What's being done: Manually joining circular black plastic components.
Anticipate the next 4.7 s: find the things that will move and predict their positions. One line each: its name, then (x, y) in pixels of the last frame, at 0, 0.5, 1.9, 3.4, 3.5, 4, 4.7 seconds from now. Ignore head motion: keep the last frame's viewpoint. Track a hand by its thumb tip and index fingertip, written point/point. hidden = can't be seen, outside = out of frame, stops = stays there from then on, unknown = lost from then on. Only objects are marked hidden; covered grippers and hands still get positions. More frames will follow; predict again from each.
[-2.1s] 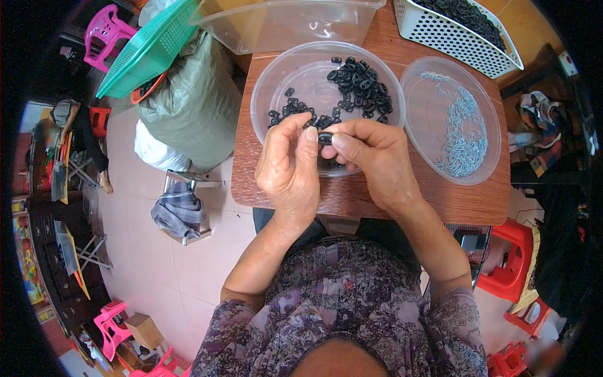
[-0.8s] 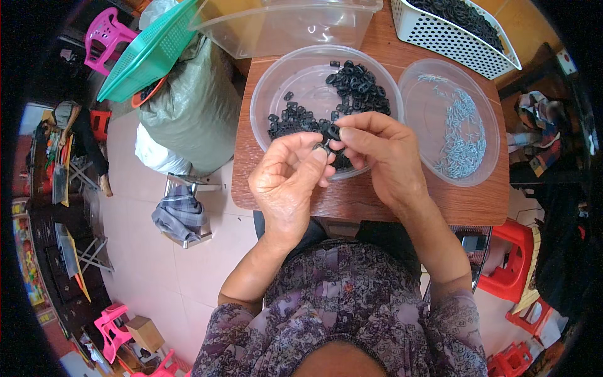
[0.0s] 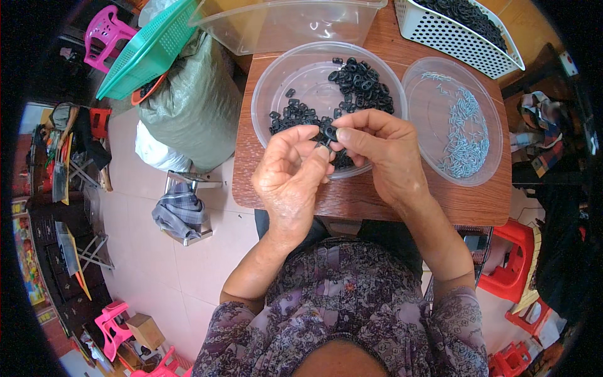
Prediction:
black oval plastic ring: (332, 134) (325, 139) (337, 144) (337, 147) (335, 148) (335, 151) (358, 141)
small black plastic insert: (320, 146) (322, 146) (335, 149) (336, 149) (335, 149) (335, 153) (357, 142)
left hand: (323, 149)/(313, 129) (325, 147)/(313, 127) (331, 156)/(327, 127) (331, 155)/(329, 131) (330, 156)/(325, 135) (327, 162)/(320, 141) (349, 150)/(352, 131)
right hand: (342, 133)/(339, 123) (337, 140)/(333, 128) (340, 160)/(346, 137) (338, 160)/(344, 137) (336, 158)/(342, 137) (339, 162)/(344, 141) (367, 148)/(366, 135)

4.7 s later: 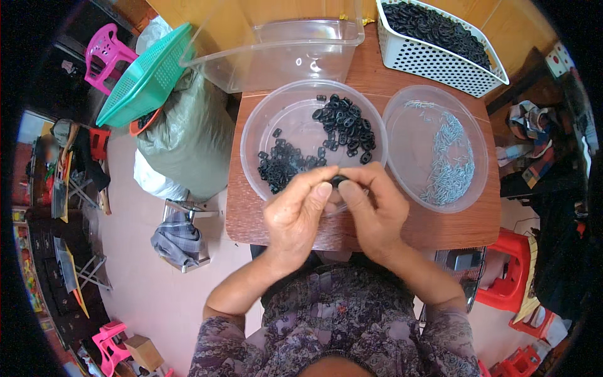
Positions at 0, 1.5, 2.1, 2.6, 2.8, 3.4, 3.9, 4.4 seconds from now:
small black plastic insert: hidden hidden hidden (348, 185) (346, 187) (323, 172) stops
left hand: (330, 190)/(332, 171) (300, 114)/(303, 108) (320, 145)/(322, 147) (343, 184)/(349, 179) (339, 187)/(341, 187) (322, 171)/(326, 164) stops
right hand: (347, 186)/(346, 174) (463, 77)/(462, 68) (348, 172)/(345, 160) (357, 187)/(356, 189) (369, 163)/(367, 166) (429, 111)/(414, 98) (420, 110)/(417, 104) (409, 111)/(410, 108)

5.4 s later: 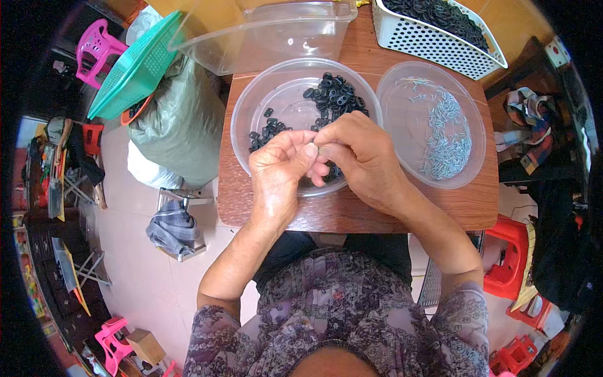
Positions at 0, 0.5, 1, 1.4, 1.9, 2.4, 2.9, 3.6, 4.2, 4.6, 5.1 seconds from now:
small black plastic insert: (311, 150) (308, 149) (307, 149) (308, 150) (308, 153) (302, 146) (305, 152) (283, 142) (278, 150) (276, 158) (283, 165)
small metal pin: hidden (314, 151) (313, 152) (314, 153) (313, 151) (308, 148) hidden hidden (282, 148) (279, 155) (286, 163)
black oval plastic ring: hidden hidden hidden hidden hidden hidden hidden hidden (299, 130) (294, 150) (296, 154)
left hand: (316, 145)/(316, 138) (305, 147)/(308, 144) (303, 149)/(307, 146) (304, 150)/(309, 147) (307, 156)/(310, 154) (298, 149)/(304, 144) (305, 155)/(307, 150) (280, 144)/(283, 139) (270, 149)/(277, 137) (269, 159)/(274, 146) (275, 167)/(279, 155)
right hand: (331, 145)/(326, 140) (327, 148)/(323, 134) (326, 153)/(323, 138) (326, 154)/(324, 138) (322, 156)/(319, 145) (317, 153)/(320, 145) (318, 153)/(318, 149) (317, 93)/(310, 92) (306, 133)/(297, 124) (304, 153)/(296, 139) (304, 159)/(293, 145)

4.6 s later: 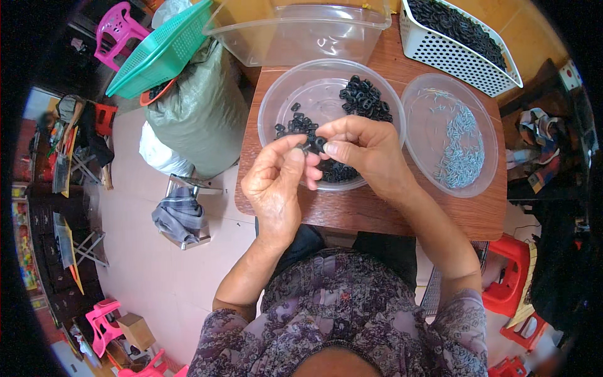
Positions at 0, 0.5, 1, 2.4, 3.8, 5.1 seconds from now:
small black plastic insert: (303, 149) (310, 157) (314, 159) (325, 153) (330, 153) (336, 164)
small metal pin: (307, 147) (313, 155) (318, 158) hidden hidden hidden
black oval plastic ring: (321, 144) (323, 148) (324, 150) (328, 150) (334, 153) (337, 162)
left hand: (297, 150)/(302, 138) (303, 158)/(307, 147) (306, 160)/(309, 151) (322, 155)/(320, 136) (331, 162)/(325, 136) (327, 171)/(323, 150)
right hand: (331, 148)/(324, 134) (331, 153)/(321, 138) (332, 153)/(324, 144) (340, 164)/(336, 146) (339, 169)/(341, 145) (336, 177)/(342, 151)

